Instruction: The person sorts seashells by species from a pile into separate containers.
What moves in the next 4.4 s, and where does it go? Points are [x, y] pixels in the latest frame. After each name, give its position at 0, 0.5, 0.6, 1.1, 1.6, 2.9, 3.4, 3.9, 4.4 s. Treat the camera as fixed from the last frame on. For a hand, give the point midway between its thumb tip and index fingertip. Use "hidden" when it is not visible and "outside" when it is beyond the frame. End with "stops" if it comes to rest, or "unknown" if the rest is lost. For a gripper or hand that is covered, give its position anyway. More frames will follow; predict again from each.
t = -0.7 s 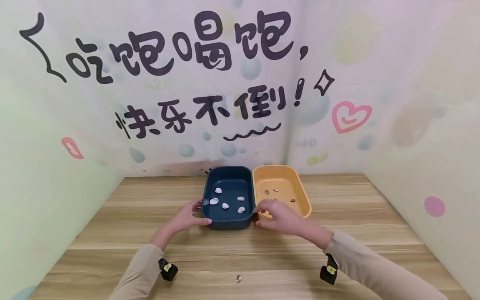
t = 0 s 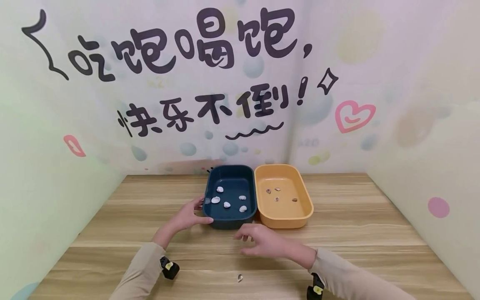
small brown patterned seashell: [240, 277] [240, 277] [240, 277] [238, 278] [237, 279] [263, 221] [274, 204] [281, 196] [286, 201]
right hand: [236, 245] [233, 269] [233, 273] [235, 277] [235, 278] [262, 222] [273, 205] [281, 196] [286, 190]

